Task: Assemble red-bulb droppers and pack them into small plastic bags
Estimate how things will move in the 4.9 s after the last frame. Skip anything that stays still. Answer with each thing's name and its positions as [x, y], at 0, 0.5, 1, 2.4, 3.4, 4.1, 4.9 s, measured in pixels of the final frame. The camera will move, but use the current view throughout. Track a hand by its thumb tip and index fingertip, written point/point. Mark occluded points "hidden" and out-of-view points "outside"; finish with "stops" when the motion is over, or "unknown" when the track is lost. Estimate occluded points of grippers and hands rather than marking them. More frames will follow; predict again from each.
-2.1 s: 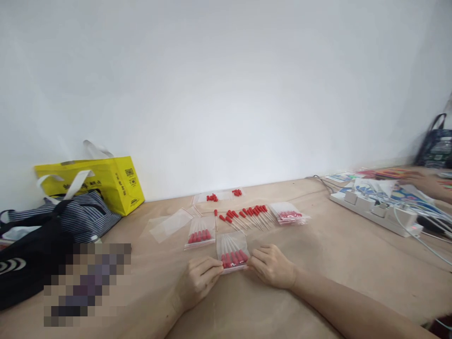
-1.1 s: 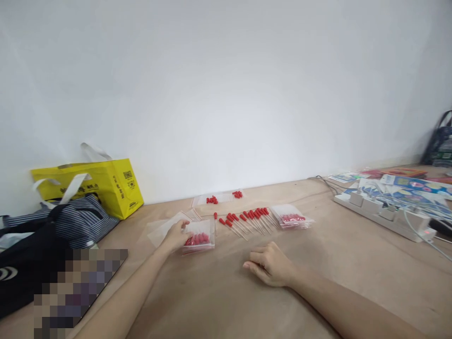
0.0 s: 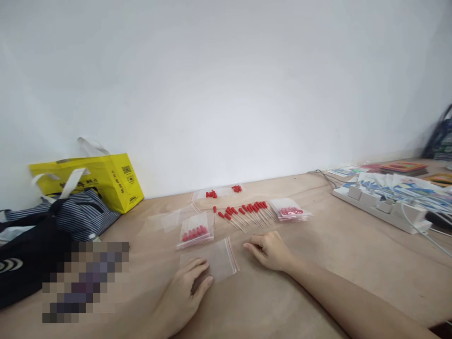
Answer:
small clear zip bag: [212, 262] [207, 260] [205, 258] [219, 258] [219, 256] [223, 256] [218, 257]
red-bulb dropper: [215, 215] [215, 215] hidden [234, 255] [227, 260] stops
red-bulb dropper: hidden hidden hidden hidden hidden [261, 226] [226, 255]
left hand: [208, 277]/[211, 268] [217, 284]/[223, 255] [218, 284]/[224, 257] [228, 271]/[232, 250] [215, 271]/[222, 257] [217, 269]/[223, 250] [217, 271]/[223, 251]
right hand: [247, 246]/[254, 255] [223, 212]/[224, 214] [214, 208]/[216, 208] [240, 255]/[241, 252] [229, 222]/[231, 218] [260, 223]/[266, 219] [240, 241]/[239, 250]

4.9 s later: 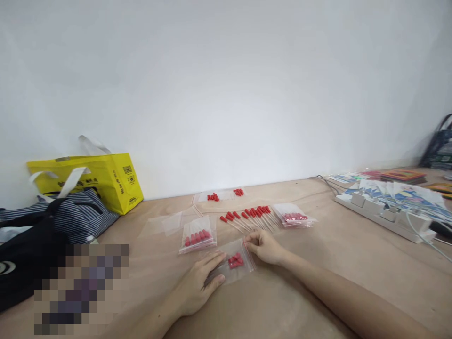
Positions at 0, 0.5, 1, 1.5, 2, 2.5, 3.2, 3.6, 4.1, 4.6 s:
red-bulb dropper: hidden hidden [269, 224] [244, 242] [233, 255] [229, 257] [229, 257] hidden hidden hidden
red-bulb dropper: hidden hidden hidden hidden hidden hidden [264, 228] [242, 242] [230, 252] [228, 252]
right hand: [245, 246]/[243, 255] [229, 222]/[228, 223] [266, 220]/[270, 207] [246, 237]/[248, 237] [234, 246]/[236, 258] [236, 223]/[233, 222] [262, 225]/[268, 218] [243, 238]/[246, 239] [238, 247]/[240, 246] [234, 219]/[231, 217]

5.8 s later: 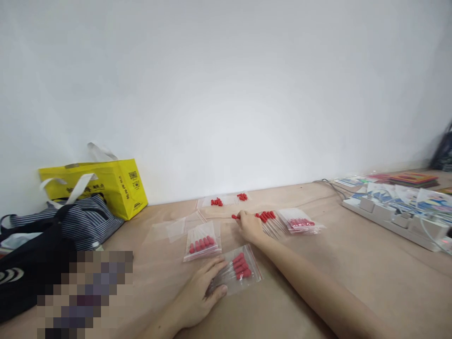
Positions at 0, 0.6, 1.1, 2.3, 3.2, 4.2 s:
small clear zip bag: [235, 269] [237, 267] [236, 268] [252, 277] [239, 251] [237, 251]
red-bulb dropper: [239, 218] [276, 245] [270, 252] hidden hidden hidden
left hand: [223, 288]/[229, 264] [225, 287]/[228, 261] [225, 287]/[230, 259] [227, 274]/[249, 267] [231, 274]/[237, 273] [228, 270]/[229, 274]
right hand: [240, 220]/[240, 218] [276, 236]/[282, 233] [270, 243]/[277, 244] [279, 278]/[276, 266] [260, 266]/[252, 270] [255, 259]/[256, 264]

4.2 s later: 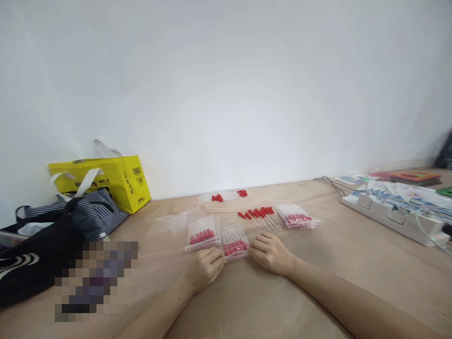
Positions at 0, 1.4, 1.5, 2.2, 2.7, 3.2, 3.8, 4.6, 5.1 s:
small clear zip bag: [234, 242] [233, 241] [233, 241] [234, 240] [234, 241] [232, 228] [220, 226] stops
small clear zip bag: hidden hidden hidden hidden [171, 222] [171, 222] [173, 221] [219, 233] [229, 267]
left hand: [225, 259]/[226, 264] [231, 256]/[236, 257] [231, 255]/[235, 259] [227, 254]/[233, 256] [228, 255]/[236, 252] [217, 235]/[231, 229] [185, 224]/[187, 220] [197, 253]/[207, 247] [233, 291]/[237, 260]
right hand: [251, 250]/[252, 254] [240, 254]/[240, 258] [239, 255]/[239, 259] [242, 250]/[242, 256] [239, 254]/[238, 258] [254, 249]/[252, 249] [251, 254]/[249, 256] [264, 227]/[261, 229] [244, 218]/[247, 218]

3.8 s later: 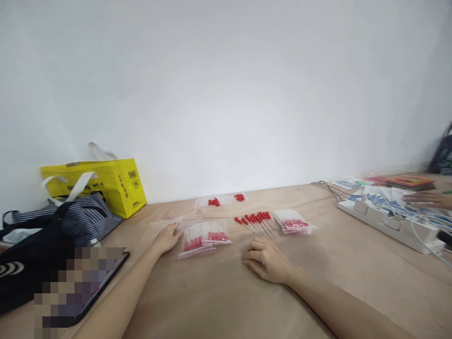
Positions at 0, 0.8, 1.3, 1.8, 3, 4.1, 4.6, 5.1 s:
small clear zip bag: [168, 227] [213, 242] [223, 278] [234, 279] hidden [234, 280] stops
red-bulb dropper: hidden hidden hidden [265, 226] [246, 272] [236, 279] stops
red-bulb dropper: hidden hidden hidden hidden hidden hidden [271, 239] [250, 254]
left hand: [181, 230]/[183, 226] [191, 263]/[201, 255] [227, 302]/[233, 269] [237, 304]/[243, 272] unknown
right hand: [247, 263]/[245, 264] [260, 234]/[258, 236] [241, 224]/[244, 224] [263, 225]/[265, 212] [255, 272]/[257, 265] [248, 226]/[247, 221] [271, 230]/[276, 230] [254, 248]/[257, 247]

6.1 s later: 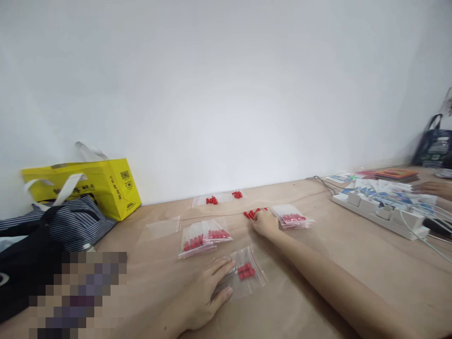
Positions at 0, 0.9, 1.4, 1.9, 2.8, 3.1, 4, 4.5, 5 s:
red-bulb dropper: hidden [270, 236] [250, 256] [237, 263] [237, 263] [237, 263] hidden hidden hidden
red-bulb dropper: hidden hidden hidden hidden [269, 229] [273, 235] [252, 260] [244, 267] hidden
right hand: [255, 221]/[254, 222] [266, 233]/[274, 225] [251, 255]/[257, 254] [256, 250]/[255, 251] [264, 225]/[267, 211] [269, 231]/[275, 223] [259, 261]/[255, 260] [252, 274]/[256, 275] [258, 219]/[258, 221]

